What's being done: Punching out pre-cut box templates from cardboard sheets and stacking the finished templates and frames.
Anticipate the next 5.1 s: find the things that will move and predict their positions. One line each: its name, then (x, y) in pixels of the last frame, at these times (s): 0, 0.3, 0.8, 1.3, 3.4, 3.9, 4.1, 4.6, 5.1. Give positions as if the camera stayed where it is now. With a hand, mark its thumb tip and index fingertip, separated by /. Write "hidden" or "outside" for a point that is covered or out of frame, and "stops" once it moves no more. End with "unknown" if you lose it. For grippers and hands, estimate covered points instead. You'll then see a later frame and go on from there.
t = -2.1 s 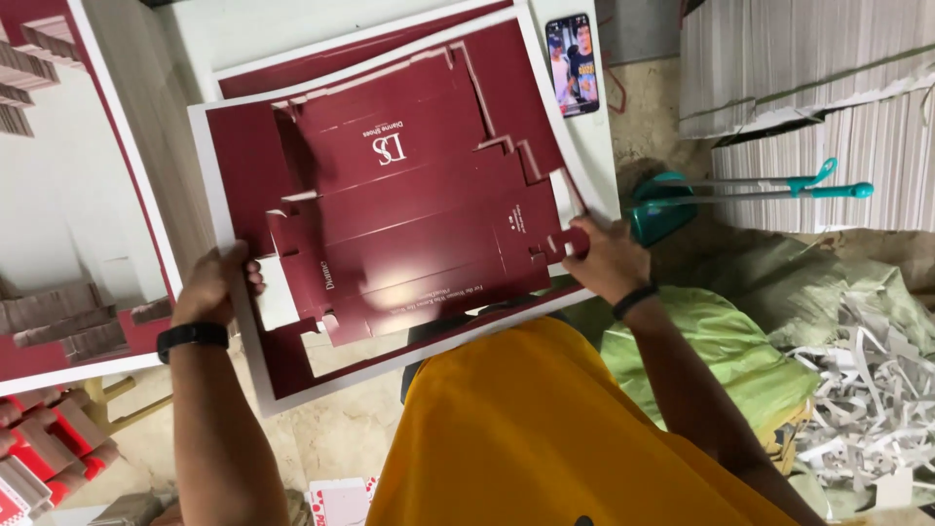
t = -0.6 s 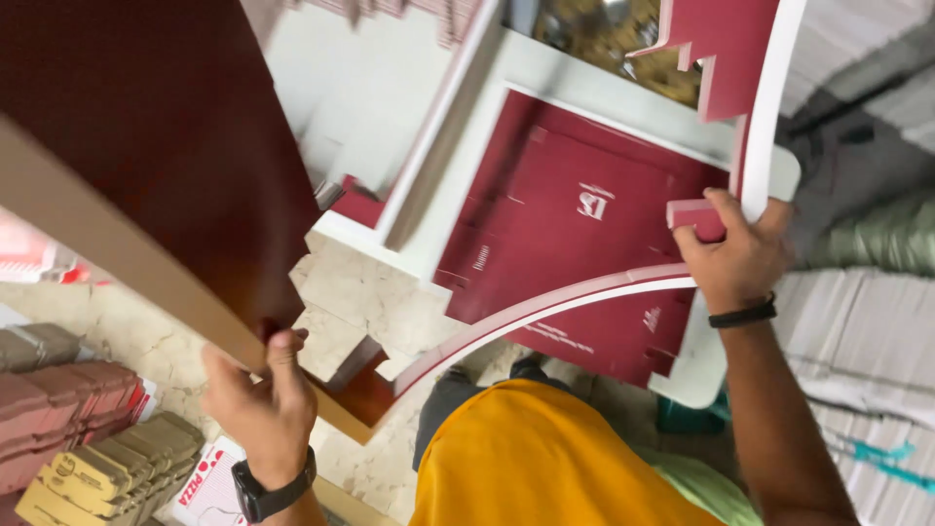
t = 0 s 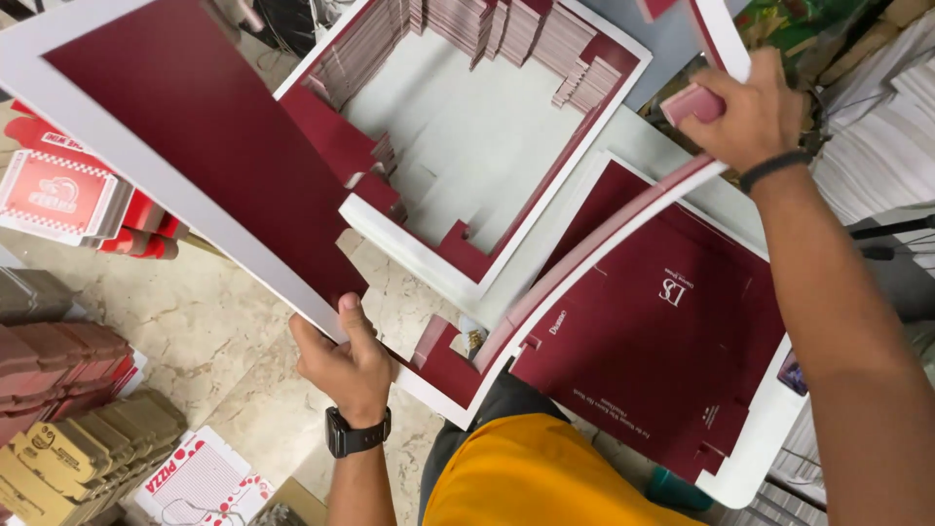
maroon cardboard frame with white border: (219, 153) (213, 127) (248, 139) (286, 157) (343, 168) (341, 173) (339, 168) (339, 183) (331, 184)
left hand: (346, 302)/(338, 325) (365, 210)/(360, 245) (385, 172)/(381, 198) (380, 171)/(383, 187) (456, 232)/(461, 234) (456, 234)/(467, 241) (455, 231)/(461, 233) (455, 239)/(467, 245) (463, 240)/(478, 243)
right hand: (689, 120)/(696, 82) (626, 55)/(625, 30) (600, 59)/(591, 35) (602, 59)/(590, 35) (601, 75)/(591, 46) (598, 75)/(586, 48) unknown

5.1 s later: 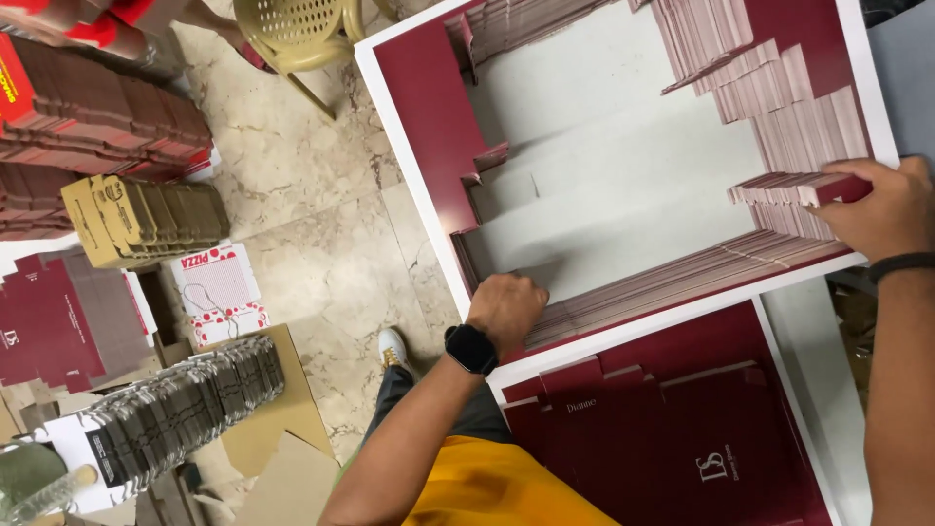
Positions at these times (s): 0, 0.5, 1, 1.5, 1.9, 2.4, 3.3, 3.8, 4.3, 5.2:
maroon cardboard frame with white border: (431, 131) (427, 123) (437, 95) (443, 126) (415, 100) stops
maroon die-cut box template: (650, 453) (650, 453) (650, 453) (650, 453) (650, 453) (650, 453) (681, 512) outside outside outside
left hand: (511, 305)/(525, 315) (517, 307)/(538, 295) (428, 141)/(485, 130) (391, 156)/(491, 130) (474, 420)/(520, 375) (586, 387)/(603, 353) (614, 385)/(599, 377) (627, 396)/(607, 371) (648, 429)/(620, 400) outside
right hand: (807, 215)/(828, 169) (815, 252)/(882, 185) (621, 520)/(654, 520) (415, 518)/(443, 522) outside outside outside outside outside unknown

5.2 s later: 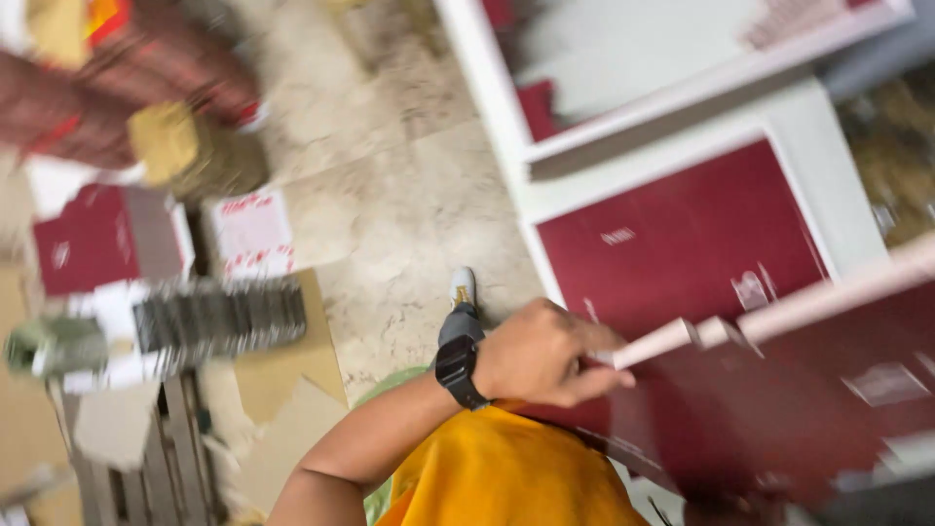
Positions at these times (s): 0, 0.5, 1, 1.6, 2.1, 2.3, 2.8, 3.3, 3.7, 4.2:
maroon die-cut box template: (804, 409) (60, 156) outside outside outside outside (66, 225) (85, 228) (94, 228) (77, 234)
left hand: (622, 374)/(619, 354) (97, 287)/(87, 280) outside outside outside (26, 290)/(31, 286) (58, 291)/(63, 300) (125, 276)/(100, 289) (116, 277)/(107, 288) (111, 278)/(105, 296)

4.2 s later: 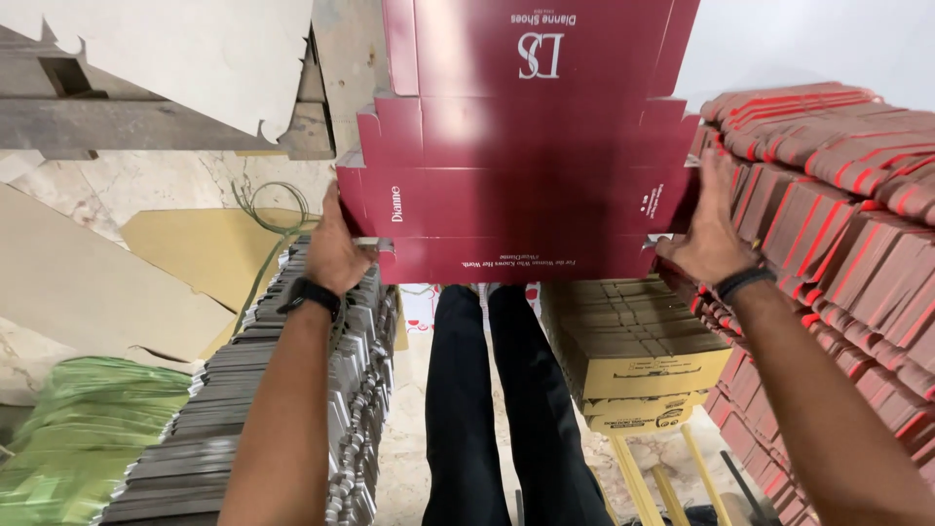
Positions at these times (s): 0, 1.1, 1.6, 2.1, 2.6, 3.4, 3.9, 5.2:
maroon die-cut box template: (526, 139) outside stops
left hand: (382, 249)/(340, 182) (498, 463)/(479, 427) unknown
right hand: (657, 240)/(710, 145) (603, 390)/(617, 355) unknown

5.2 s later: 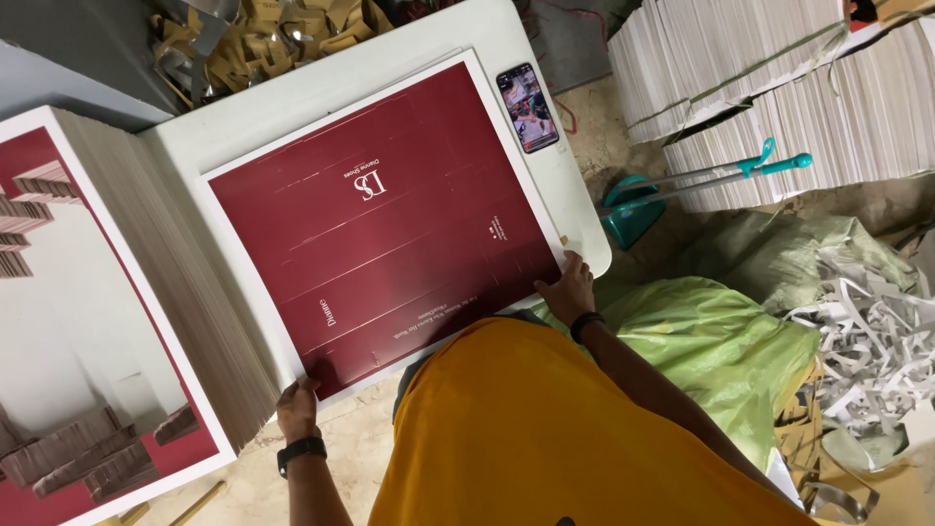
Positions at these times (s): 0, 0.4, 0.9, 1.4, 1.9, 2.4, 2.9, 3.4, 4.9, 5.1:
maroon pre-cut cardboard sheet with white border: (387, 231) (387, 234) (378, 248) (391, 255) (396, 256) (389, 273) (377, 286) (377, 273) (402, 246) (396, 249)
left hand: (316, 382)/(302, 380) (315, 375)/(309, 371) (300, 389)/(298, 393) (366, 409)/(337, 407) (360, 428)/(336, 425) (427, 384)/(419, 385) (435, 368)/(445, 369) (430, 365)/(434, 372) (536, 321)/(501, 251) (529, 319)/(502, 253)
right hand: (537, 286)/(565, 255) (537, 287)/(565, 255) (561, 254)/(581, 243) (556, 280)/(579, 232) (582, 300)/(557, 265) (561, 324)/(552, 291) (444, 358)/(405, 297) (439, 342)/(419, 300) (556, 301)/(554, 324) (549, 299)/(557, 329)

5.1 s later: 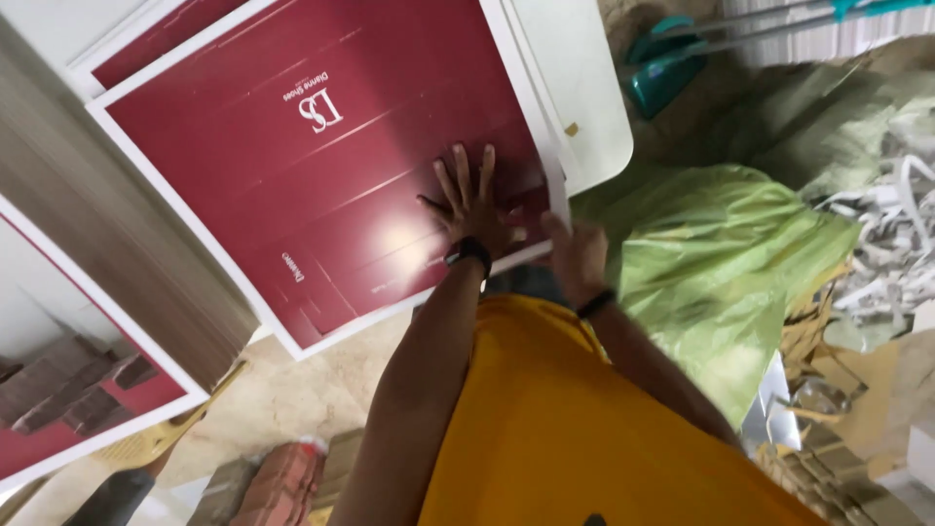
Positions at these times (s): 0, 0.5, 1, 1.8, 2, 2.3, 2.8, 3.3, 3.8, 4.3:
maroon pre-cut cardboard sheet with white border: (336, 168) (337, 164) (340, 151) (347, 151) (351, 161) (351, 162) (361, 158) (336, 158) (346, 156) (331, 160)
left hand: (525, 232)/(491, 153) (520, 233)/(488, 150) (501, 174)/(456, 95) (523, 149)/(440, 62) (490, 135)/(407, 60) (482, 118)/(383, 61) (476, 109)/(377, 52) (483, 118)/(384, 66) (482, 113)/(385, 59) (479, 92)/(388, 42)
right hand: (548, 215)/(555, 251) (554, 221)/(557, 255) (557, 191)/(565, 196) (534, 148)/(541, 148) (500, 86)/(510, 105) (487, 86)/(501, 98) (499, 84)/(509, 97) (497, 88)/(508, 87) (491, 79)/(502, 87) (452, 140)/(471, 134)

